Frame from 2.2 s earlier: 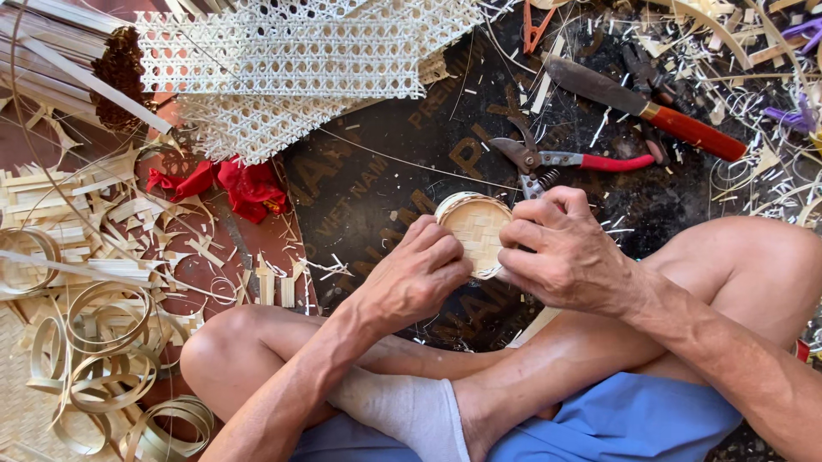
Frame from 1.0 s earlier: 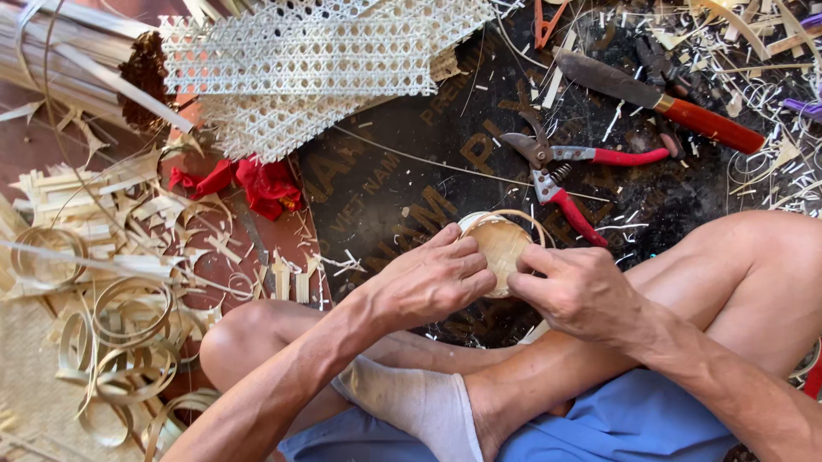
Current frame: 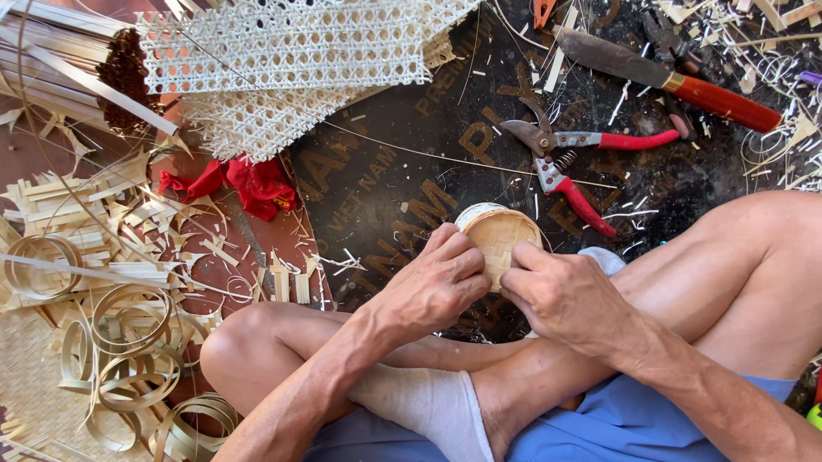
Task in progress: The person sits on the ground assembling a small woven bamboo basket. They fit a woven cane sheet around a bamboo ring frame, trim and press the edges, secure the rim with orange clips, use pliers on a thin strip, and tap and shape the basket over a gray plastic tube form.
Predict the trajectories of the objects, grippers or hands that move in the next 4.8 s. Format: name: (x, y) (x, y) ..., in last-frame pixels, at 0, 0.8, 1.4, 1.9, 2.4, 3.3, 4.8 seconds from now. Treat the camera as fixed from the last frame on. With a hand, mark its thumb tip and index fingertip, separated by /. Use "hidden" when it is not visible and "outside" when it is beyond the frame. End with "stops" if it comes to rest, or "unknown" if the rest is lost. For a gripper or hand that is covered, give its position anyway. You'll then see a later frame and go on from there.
small round woven bamboo basket: (498, 244) (494, 248) (500, 253) (473, 234) (473, 243) (465, 218) (472, 224)
left hand: (477, 301)/(479, 289) (484, 297)/(492, 289) (488, 310)/(499, 290) (482, 290)/(487, 274) (471, 296)/(492, 278) (472, 278)/(477, 257) (476, 274)/(474, 276)
right hand: (511, 294)/(517, 291) (507, 226)/(504, 209) (520, 228)/(500, 210) (562, 157)/(556, 136) outside (520, 263)/(507, 232) outside

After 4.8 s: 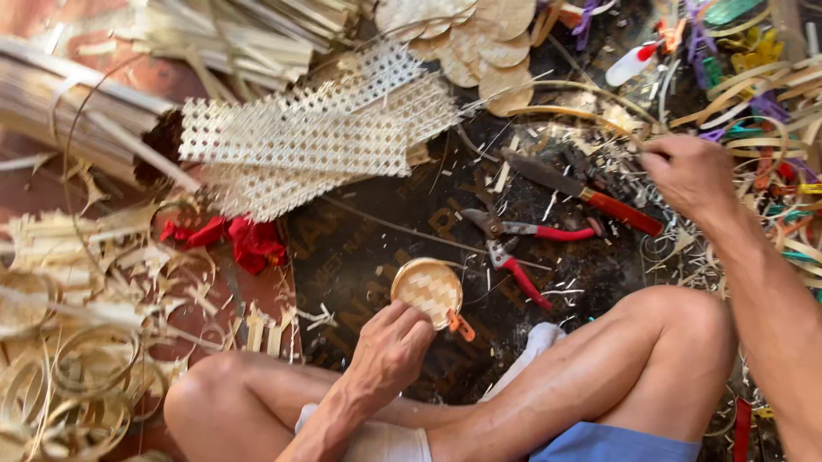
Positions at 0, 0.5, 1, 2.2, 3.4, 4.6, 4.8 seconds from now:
small round woven bamboo basket: (426, 293) (427, 288) (422, 297) (429, 268) (440, 317) (428, 292) (453, 293)
orange plastic clip: (460, 326) (459, 325) (454, 337) (455, 295) (415, 345) (384, 298) (415, 302)
orange plastic clip: hidden (678, 13) (671, 13) (429, 303) (401, 330) (387, 280) (413, 286)
small white glue bottle with red cap: (631, 64) (628, 32) (602, 47) stops
left hand: (427, 335)/(425, 335) (426, 338)/(424, 335) (423, 340)/(422, 337) (431, 311)/(422, 312) (434, 295)/(447, 277) (422, 318)/(401, 303) (424, 304)/(410, 278)
right hand: (642, 149)/(642, 148) (561, 28)/(563, 48) (668, 3)/(677, 23) (457, 320)/(449, 315) (472, 350)/(465, 330) (449, 346)/(454, 346) (488, 316)/(486, 325)

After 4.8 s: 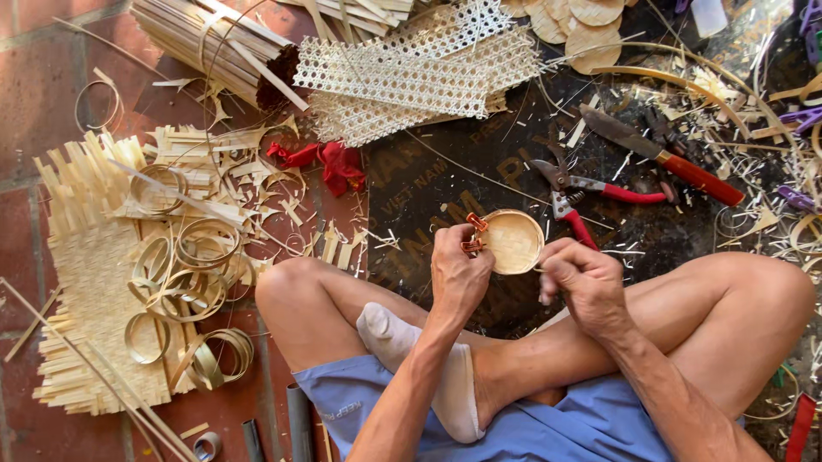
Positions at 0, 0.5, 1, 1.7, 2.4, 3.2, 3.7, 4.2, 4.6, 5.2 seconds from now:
small round woven bamboo basket: (510, 241) (510, 222) (490, 235) (497, 235) (502, 238) (489, 245) stops
orange plastic clip: (473, 245) (476, 217) (462, 215) (469, 229) (470, 238) (468, 222) (472, 220) (476, 218) (493, 205) (493, 211)
orange plastic clip: (475, 222) (479, 194) (478, 197) (480, 209) (475, 216) (493, 208) (497, 209) (503, 210) (521, 209) (522, 218)
left hand: (481, 247)/(471, 223) (479, 221)/(479, 204) (468, 229)/(468, 214) (485, 258)/(471, 217) (495, 263)/(467, 235) (474, 283)/(472, 263) (479, 276)/(469, 263) (484, 271)/(476, 266) (479, 278)/(486, 267) (499, 277)/(486, 273)
right hand: (541, 265)/(538, 274) (567, 189)/(574, 195) (501, 280)/(507, 253) (517, 268)/(525, 258) (526, 263)/(530, 253) (489, 283)/(511, 270) (509, 273)/(524, 264) (504, 278)/(519, 264) (501, 273)/(510, 261) (518, 274)/(523, 256)

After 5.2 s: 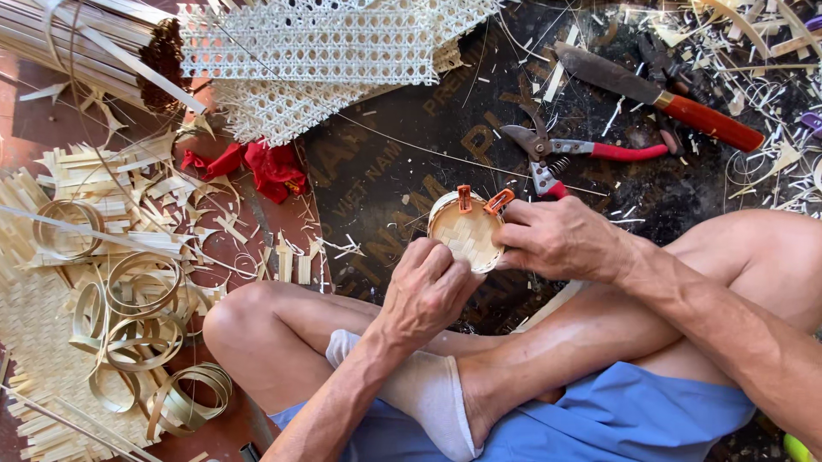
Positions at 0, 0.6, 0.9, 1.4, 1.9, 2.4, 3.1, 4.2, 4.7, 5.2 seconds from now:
small round woven bamboo basket: (465, 232) (464, 230) (463, 229) (464, 233) (462, 234) (461, 239) (456, 242) (457, 232) (457, 235) (474, 249)
orange plastic clip: (464, 198) (463, 202) (460, 205) (461, 201) (459, 200) (461, 200) (452, 205) (446, 200) (441, 202) (428, 260)
orange plastic clip: (498, 201) (495, 204) (494, 206) (494, 205) (492, 205) (493, 205) (486, 207) (478, 196) (474, 197) (435, 231)
left hand: (480, 279)/(464, 277) (482, 272)/(462, 283) (477, 264)/(461, 282) (475, 259)/(464, 269) (460, 267)/(460, 261) (453, 269)/(455, 259) (447, 278)/(456, 263) (468, 252)/(468, 241) (469, 261)/(469, 246) (489, 287)/(469, 240)
right hand: (502, 266)/(506, 244) (494, 263)/(508, 247) (487, 260)/(506, 252) (481, 253)/(507, 252) (476, 245)/(495, 246) (476, 244)/(495, 246) (474, 244)/(488, 246) (488, 230)/(476, 227) (487, 214)/(493, 206) (479, 237)/(494, 204)

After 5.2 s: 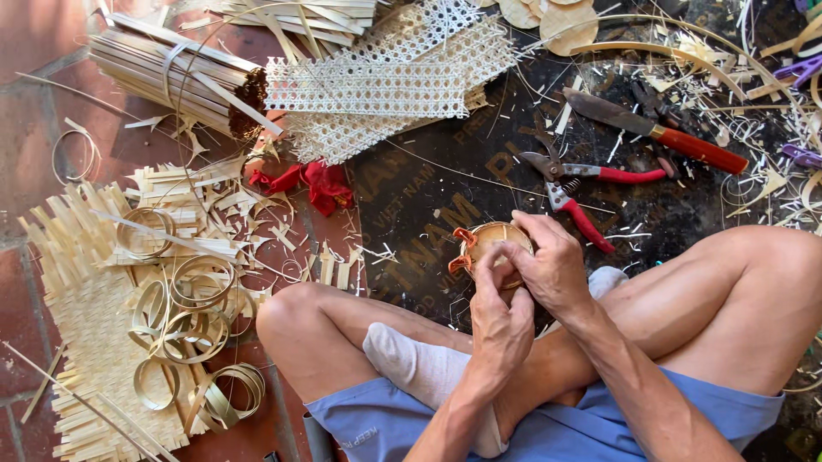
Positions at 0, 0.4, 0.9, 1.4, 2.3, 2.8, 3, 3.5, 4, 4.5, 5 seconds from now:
small round woven bamboo basket: (500, 254) (490, 258) (492, 269) (493, 278) (498, 285) (505, 284) (499, 280) (503, 286) (505, 288) (508, 293) (514, 299)
orange plastic clip: (459, 263) (462, 283) (472, 301) (476, 314) (481, 322) (498, 328) (507, 327) (511, 335) (511, 334) (516, 336) (522, 347)
orange plastic clip: (465, 237) (454, 259) (467, 284) (466, 298) (462, 301) (474, 314) (479, 318) (483, 325) (484, 325) (488, 329) (493, 336)
left hand: (514, 288)/(496, 244) (476, 316)/(483, 300) (477, 241)/(487, 236) (472, 254)/(481, 250) (490, 265)/(488, 253) (491, 272)/(491, 256) (490, 272)/(481, 256) (494, 278)/(483, 259) (496, 281)/(487, 261) (496, 282)/(492, 256) (499, 287)/(495, 268)
right hand: (504, 243)/(517, 216) (490, 248)/(492, 217) (490, 258)/(500, 227) (488, 256)/(496, 244) (509, 260)/(510, 251) (524, 268)/(521, 252) (512, 256)/(505, 240) (527, 267)/(522, 258) (511, 258)/(516, 257) (525, 274)/(514, 255) (523, 274)/(515, 264)

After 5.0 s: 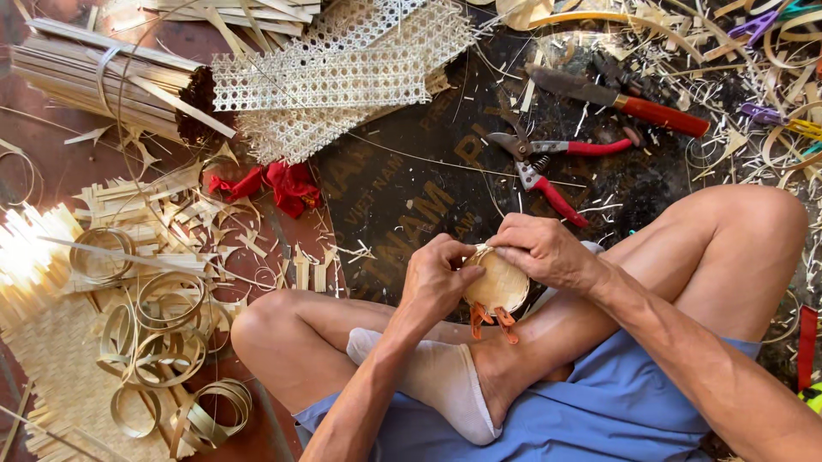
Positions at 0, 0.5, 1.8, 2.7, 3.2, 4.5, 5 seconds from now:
small round woven bamboo basket: (495, 280) (496, 284) (492, 289) (478, 273) (486, 289) (496, 303) (492, 283)
orange plastic clip: (507, 326) (509, 328) (484, 337) (478, 315) (473, 327) (465, 329) (461, 272)
orange plastic clip: (478, 318) (479, 322) (465, 336) (457, 307) (463, 322) (454, 318) (462, 255)
left hand: (480, 269)/(474, 250) (478, 266)/(472, 255) (465, 276)/(464, 275) (450, 266)/(453, 253) (458, 280)/(458, 264) (464, 292)/(468, 282) (440, 265)/(443, 250)
right hand: (501, 253)/(493, 245) (496, 257)/(492, 249) (504, 271)/(494, 253) (488, 255)/(476, 231) (480, 268)/(482, 256) (497, 281)/(505, 277) (510, 259)/(518, 257)

